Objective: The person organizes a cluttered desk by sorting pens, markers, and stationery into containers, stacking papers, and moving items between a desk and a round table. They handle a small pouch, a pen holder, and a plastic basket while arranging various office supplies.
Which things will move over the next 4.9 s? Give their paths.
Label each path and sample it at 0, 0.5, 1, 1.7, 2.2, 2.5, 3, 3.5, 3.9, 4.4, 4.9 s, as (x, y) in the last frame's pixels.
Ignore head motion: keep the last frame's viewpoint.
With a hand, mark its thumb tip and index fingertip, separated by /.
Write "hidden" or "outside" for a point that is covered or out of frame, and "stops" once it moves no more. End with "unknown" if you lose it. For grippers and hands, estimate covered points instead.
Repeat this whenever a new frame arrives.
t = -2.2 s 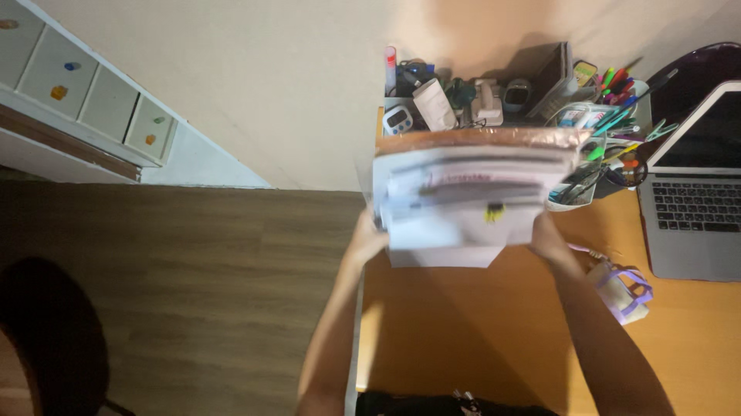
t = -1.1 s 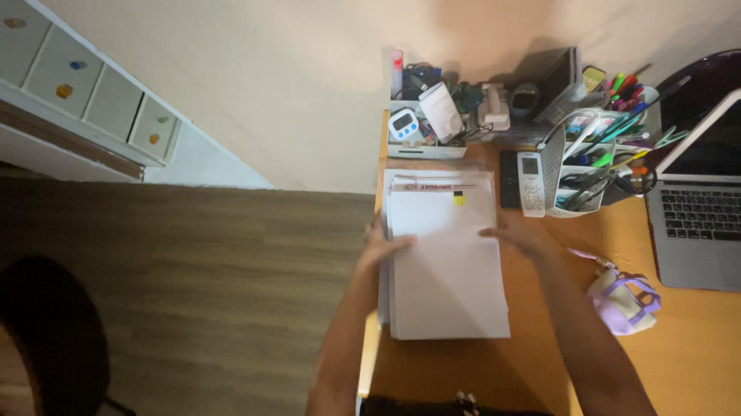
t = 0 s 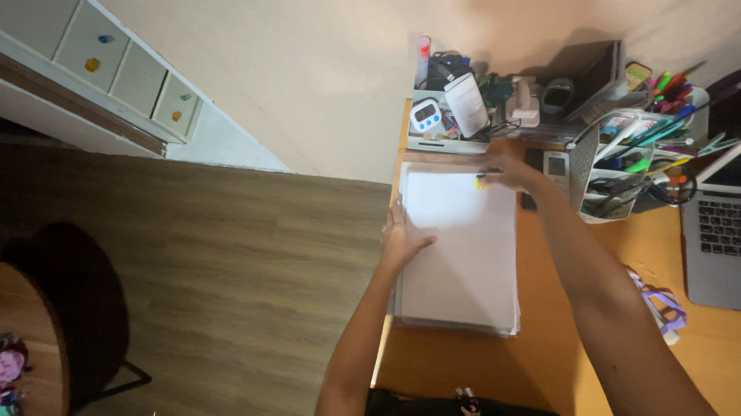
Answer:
stack of white papers: (457, 246) (458, 248) (463, 254) (458, 260) (467, 258) (471, 262) (475, 259) (479, 282) stops
small beige and purple tote pouch: (659, 309) (659, 309) (659, 309) (659, 309) (659, 309) (659, 309) (659, 309) (659, 309) (608, 292) (457, 281) (494, 270)
left hand: (437, 242)/(394, 198) (418, 240)/(383, 230) (423, 255)/(389, 237) (421, 256)/(387, 234) (432, 279)/(391, 240) (424, 323)/(440, 267) (426, 328)/(448, 273) (436, 331)/(449, 269) (459, 310)/(451, 269) (444, 263)/(450, 258) (469, 288)/(441, 223)
right hand: (481, 184)/(478, 175) (508, 197)/(520, 208) (496, 241)/(498, 241) (485, 258)/(501, 245) (496, 261)/(504, 259) (464, 325)/(498, 260) (456, 333)/(453, 278) (524, 288)/(563, 249) (589, 298)/(604, 272) (484, 272)/(491, 248) (480, 237)/(475, 220)

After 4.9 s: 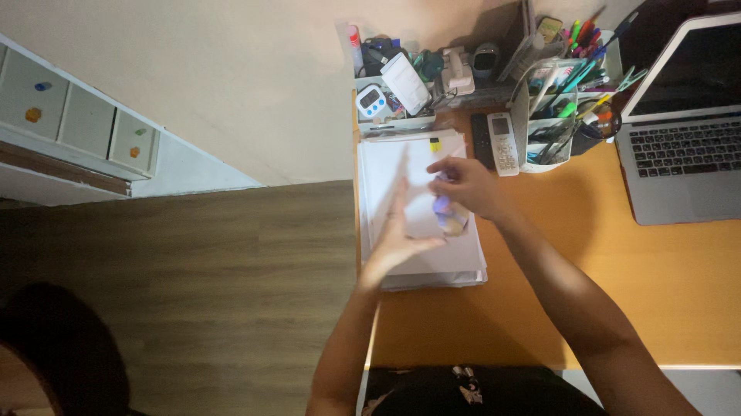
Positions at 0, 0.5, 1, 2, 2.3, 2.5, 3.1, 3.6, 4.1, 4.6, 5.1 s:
small beige and purple tote pouch: (449, 210) (409, 192) (410, 181) (428, 197) (434, 198) (425, 196) (425, 188) (419, 189) (414, 186) (421, 187) (426, 190)
left hand: (436, 237)/(399, 183) (408, 209)/(409, 190) (416, 200)/(406, 175) (415, 166)/(418, 165) (422, 168)/(426, 170) (410, 166)/(416, 166) (430, 182)/(410, 168) (408, 188)/(403, 173) (406, 182)/(404, 187) (413, 185)/(408, 186) (415, 181)/(411, 179)
right hand: (434, 187)/(428, 174) (438, 165)/(439, 141) (448, 169)/(439, 168) (435, 179)/(437, 173) (443, 185)/(445, 180) (451, 207)/(449, 197) (429, 187)/(430, 181) (435, 173)/(437, 166) (416, 198)/(421, 184) (423, 188)/(428, 169) (435, 173)/(433, 169)

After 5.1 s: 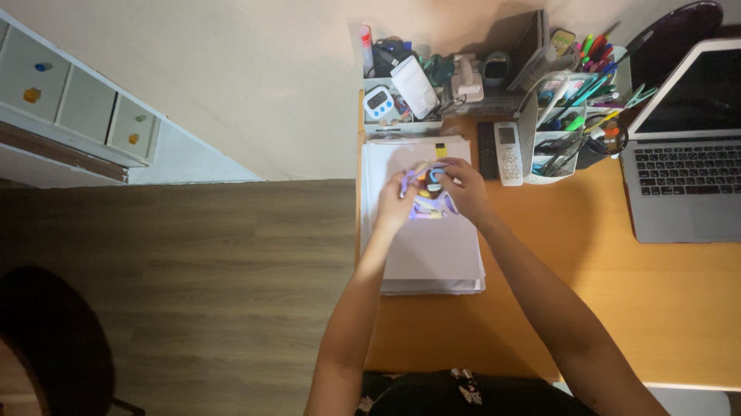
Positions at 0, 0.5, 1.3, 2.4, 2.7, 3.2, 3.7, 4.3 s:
small beige and purple tote pouch: (428, 193) (419, 178) (401, 188) (255, 281) (228, 328) outside outside outside
left hand: (418, 183)/(413, 182) (417, 196)/(405, 173) (398, 203)/(390, 180) (267, 296)/(238, 285) (242, 340)/(210, 336) outside outside outside
right hand: (438, 177)/(436, 172) (422, 188)/(430, 166) (401, 205)/(403, 199) (263, 294)/(250, 276) (236, 335)/(213, 303) (150, 400)/(125, 348) outside outside

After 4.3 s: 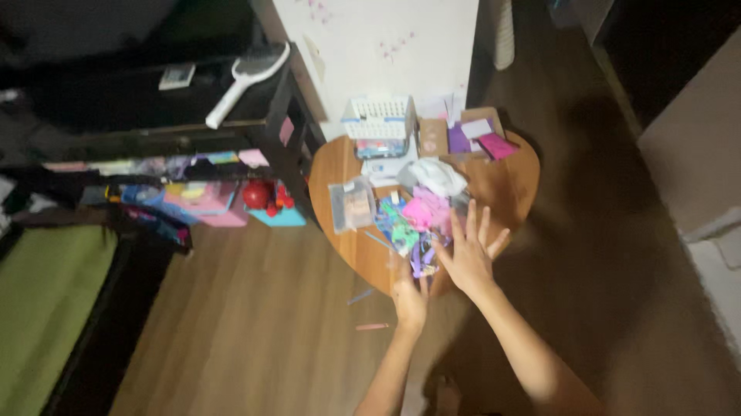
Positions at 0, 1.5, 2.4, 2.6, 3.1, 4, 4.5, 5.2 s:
small beige and purple tote pouch: (425, 255) (355, 196) (364, 198) (369, 199) (365, 193) (379, 200) (364, 180) (364, 180)
small yellow ball: hidden hidden (355, 186) (353, 168) stops
white plastic basket with blue rim: (379, 118) (379, 118) (379, 118) (379, 118) (379, 118) (379, 118) (372, 91) (357, 101)
left hand: (419, 267)/(408, 246) (373, 211)/(366, 205) (378, 213)/(378, 202) (373, 212)/(375, 205) (367, 208)/(368, 205) (375, 198)/(373, 194) (390, 156)/(379, 131) (354, 163)/(336, 151)
right hand: (431, 239)/(452, 206) (393, 195)/(391, 190) (378, 206)/(380, 195) (391, 189)/(388, 192) (385, 209)/(383, 181) (399, 175)/(404, 155) (401, 124)/(407, 95) (391, 127)/(390, 122)

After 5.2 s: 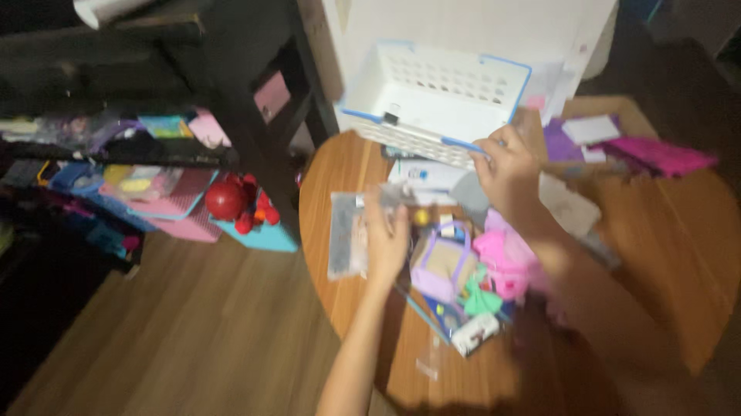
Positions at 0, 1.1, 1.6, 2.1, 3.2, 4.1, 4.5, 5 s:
small beige and purple tote pouch: (442, 266) (492, 258) (516, 247) (454, 260) (515, 294) stops
white plastic basket with blue rim: (431, 106) (402, 342) (405, 325) (373, 319) (373, 319) (373, 319) (373, 319) (367, 313)
pink paintbrush: hidden outside outside outside (308, 368) (432, 288) (448, 330) (391, 326)
blue paintbrush: (351, 395) (351, 395) (351, 395) (351, 395) (299, 376) (440, 291) (426, 318) (404, 361)
bunch of colorful paintbrushes: hidden (475, 280) (475, 280) (475, 280) (475, 280) (475, 280) (475, 280) (458, 259)
left hand: (404, 211)/(374, 187) (348, 333)/(325, 307) (358, 324)/(353, 304) outside/(376, 396) (321, 367)/(311, 366) (423, 286)/(434, 288) (462, 376)/(427, 342) (400, 313)/(394, 314)
right hand: (476, 158)/(476, 150) (499, 239)/(509, 218) (529, 235)/(537, 221) (474, 253)/(487, 232) (451, 263)/(445, 247) (428, 274)/(423, 274) (475, 267)/(468, 259) (469, 287)/(488, 265)

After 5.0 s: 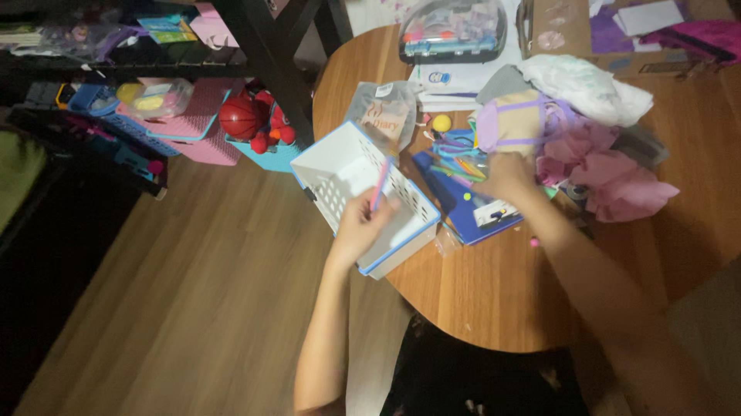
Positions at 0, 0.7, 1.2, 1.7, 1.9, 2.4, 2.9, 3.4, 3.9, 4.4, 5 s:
white plastic basket with blue rim: (364, 196) (342, 218) stops
pink paintbrush: (380, 187) (358, 162) (363, 167) (362, 167) (363, 168) (384, 161) (431, 172) (457, 173) (457, 174) (438, 181) (459, 197)
blue paintbrush: (383, 188) (370, 159) (374, 163) (376, 163) (377, 164) (399, 153) (443, 170) (466, 168) (468, 168) (468, 177) (469, 187)
bunch of colorful paintbrushes: (461, 169) (445, 172) (443, 166) (450, 152) (446, 155) (479, 169) (485, 166) (481, 174) (482, 173) (472, 179) (485, 186)
long orange stick: hidden hidden hidden hidden hidden (458, 123) (480, 102) (483, 110) (484, 121) (462, 122) (499, 122)
left hand: (398, 206)/(392, 209) (375, 181)/(385, 186) (379, 183)/(391, 187) (382, 187)/(392, 192) (383, 187)/(393, 191) (413, 176)/(417, 174) (475, 178)/(472, 171) (479, 192)/(487, 199) (481, 198)/(490, 206) (470, 197)/(487, 195) (480, 215)/(494, 212)
right hand: (470, 192)/(490, 171) (459, 195)/(457, 178) (452, 190)/(447, 178) (456, 170)/(463, 160) (456, 169)/(458, 164) (468, 145)/(461, 142) (476, 140)/(469, 129) (480, 147)/(469, 129) (494, 122)/(487, 111) (489, 142)/(484, 135) (508, 96)/(505, 79)

